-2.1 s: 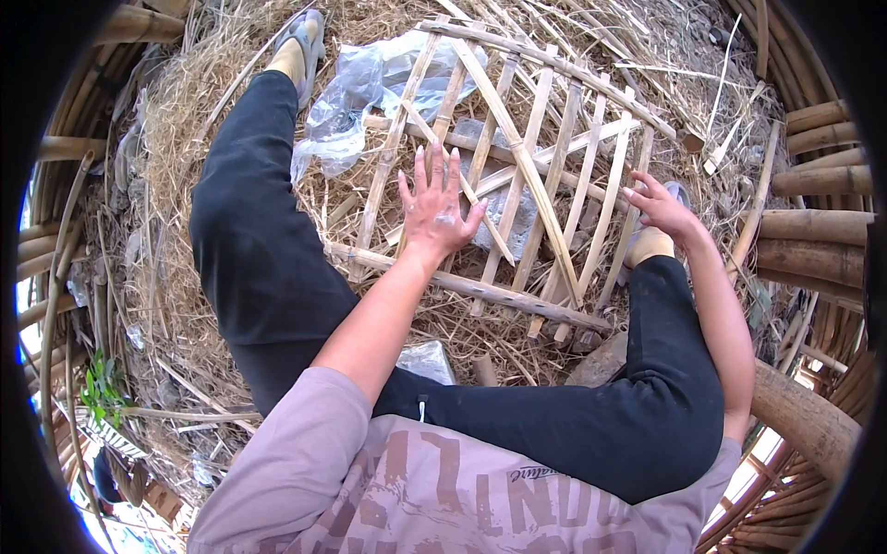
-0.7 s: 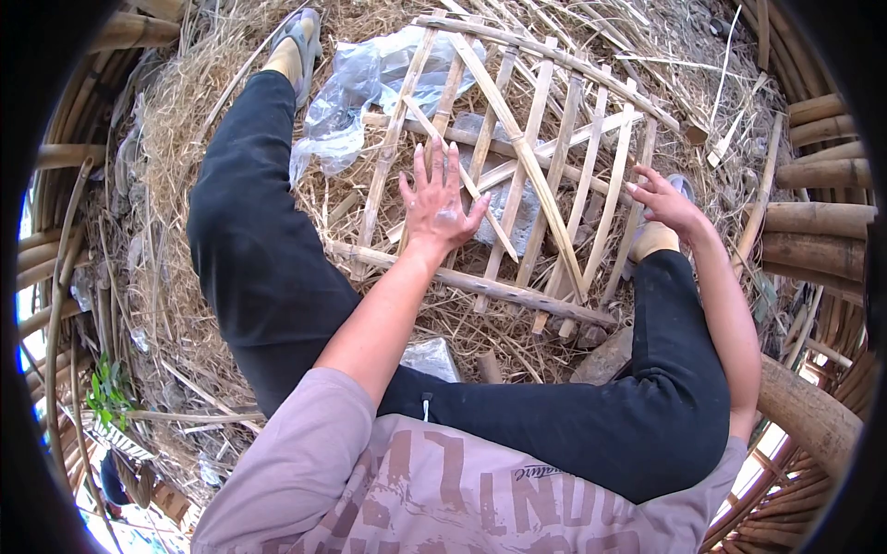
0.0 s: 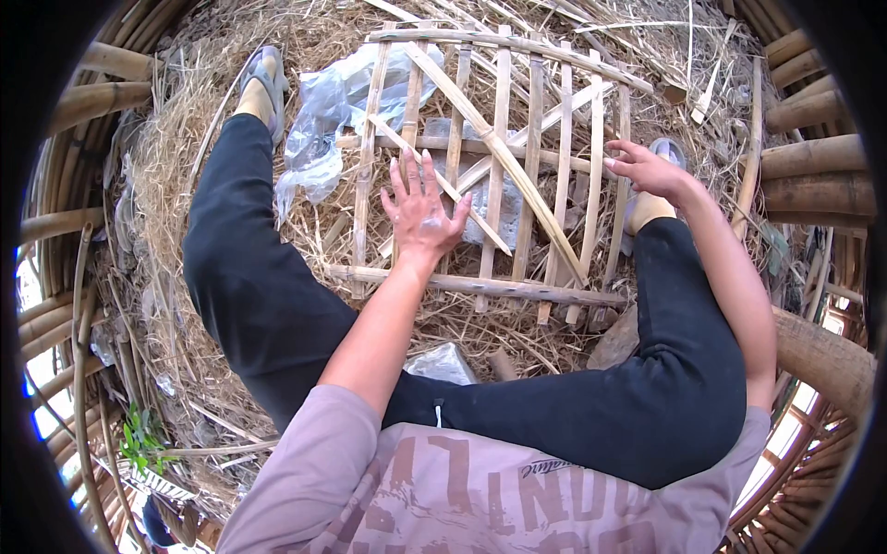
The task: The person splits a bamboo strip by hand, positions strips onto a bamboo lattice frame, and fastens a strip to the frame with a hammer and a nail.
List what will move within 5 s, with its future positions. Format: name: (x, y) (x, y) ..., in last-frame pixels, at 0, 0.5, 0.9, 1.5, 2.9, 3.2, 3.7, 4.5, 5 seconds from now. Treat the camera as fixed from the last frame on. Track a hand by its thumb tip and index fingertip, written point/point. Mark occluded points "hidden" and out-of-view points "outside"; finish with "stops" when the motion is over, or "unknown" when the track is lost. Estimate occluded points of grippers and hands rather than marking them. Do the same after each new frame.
short thin bamboo strip: (446, 186) (446, 186) (446, 186) (446, 186) (443, 189) (439, 211) (467, 245) (446, 253) (443, 244)
right hand: (603, 161)/(608, 148) (604, 162)/(609, 148) (604, 164)/(608, 149) (603, 163)/(608, 150) (603, 165)/(605, 149) (606, 162)/(603, 149) (610, 164)/(607, 151) (612, 167)/(607, 153) (629, 196)/(624, 172)

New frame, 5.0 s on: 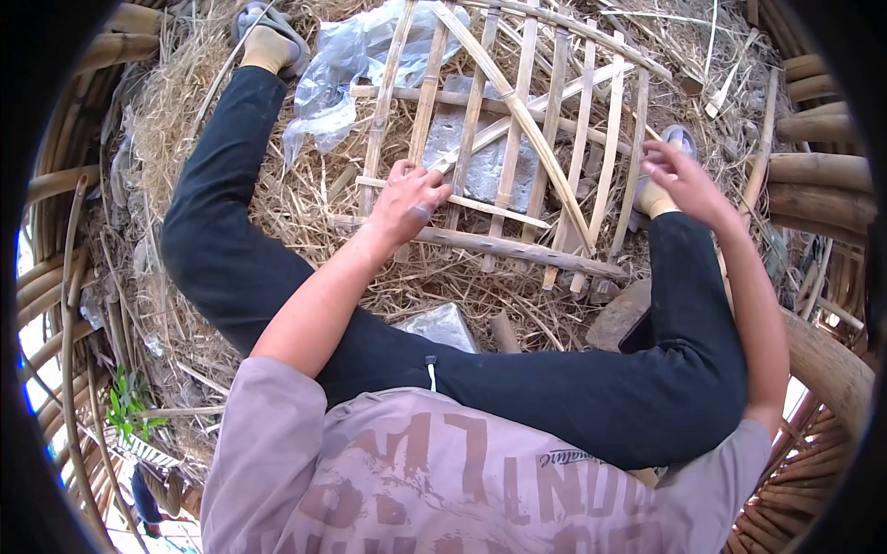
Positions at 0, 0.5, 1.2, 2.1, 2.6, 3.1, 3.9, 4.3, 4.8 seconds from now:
left hand: (441, 197)/(442, 194) (441, 190)/(444, 186) (417, 201)/(434, 189) (367, 176)/(360, 152) (369, 163)/(361, 163) (371, 175)/(364, 168) (378, 197)/(366, 190) stops
right hand: (646, 170)/(641, 148) (461, 250)/(491, 201) (471, 250)/(489, 201) (456, 256)/(487, 206) (466, 262)/(493, 211) (470, 261)/(500, 213) (472, 260)/(501, 218) (565, 218)/(592, 222) (540, 222)/(621, 219)

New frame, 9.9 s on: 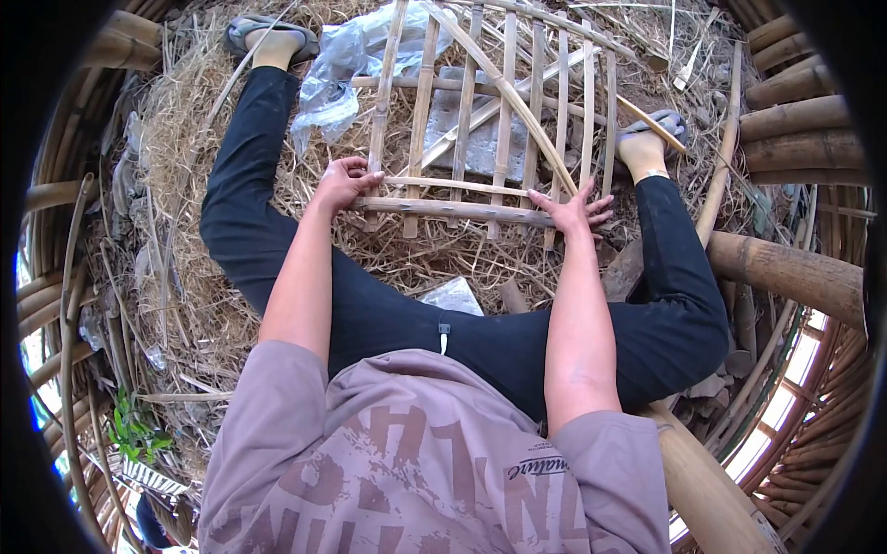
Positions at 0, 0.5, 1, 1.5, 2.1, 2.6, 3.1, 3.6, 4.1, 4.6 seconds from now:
left hand: (381, 175)/(373, 172) (382, 176)/(375, 173) (381, 176)/(376, 173) (382, 176)/(375, 173) (381, 176)/(374, 173) (382, 175)/(375, 173) (382, 176)/(375, 174) (381, 175)/(375, 172) (380, 159)/(371, 167) (382, 146)/(364, 154)

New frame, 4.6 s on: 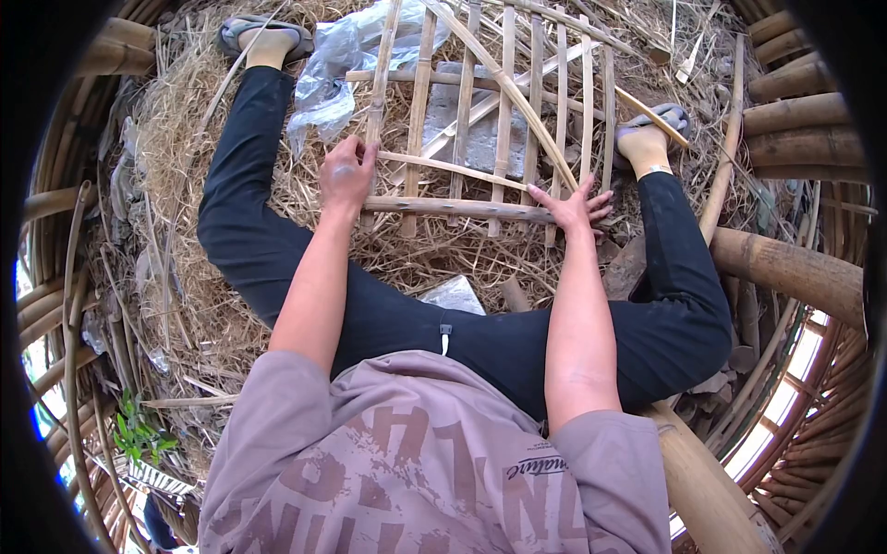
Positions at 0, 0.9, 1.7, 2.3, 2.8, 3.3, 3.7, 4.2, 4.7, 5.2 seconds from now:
short thin bamboo strip: (452, 168) (462, 122) stops
left hand: (379, 145)/(361, 153) (402, 71)/(383, 73) (406, 54)/(378, 62) (404, 53)/(383, 63) (404, 54)/(385, 67) (404, 53)/(383, 68) (402, 54)/(382, 68) (403, 53)/(382, 70) (407, 50)/(376, 63) (415, 47)/(373, 61)
right hand: (528, 192)/(595, 176) (520, 181)/(598, 176) (504, 180)/(587, 162) (503, 179)/(587, 162) unknown

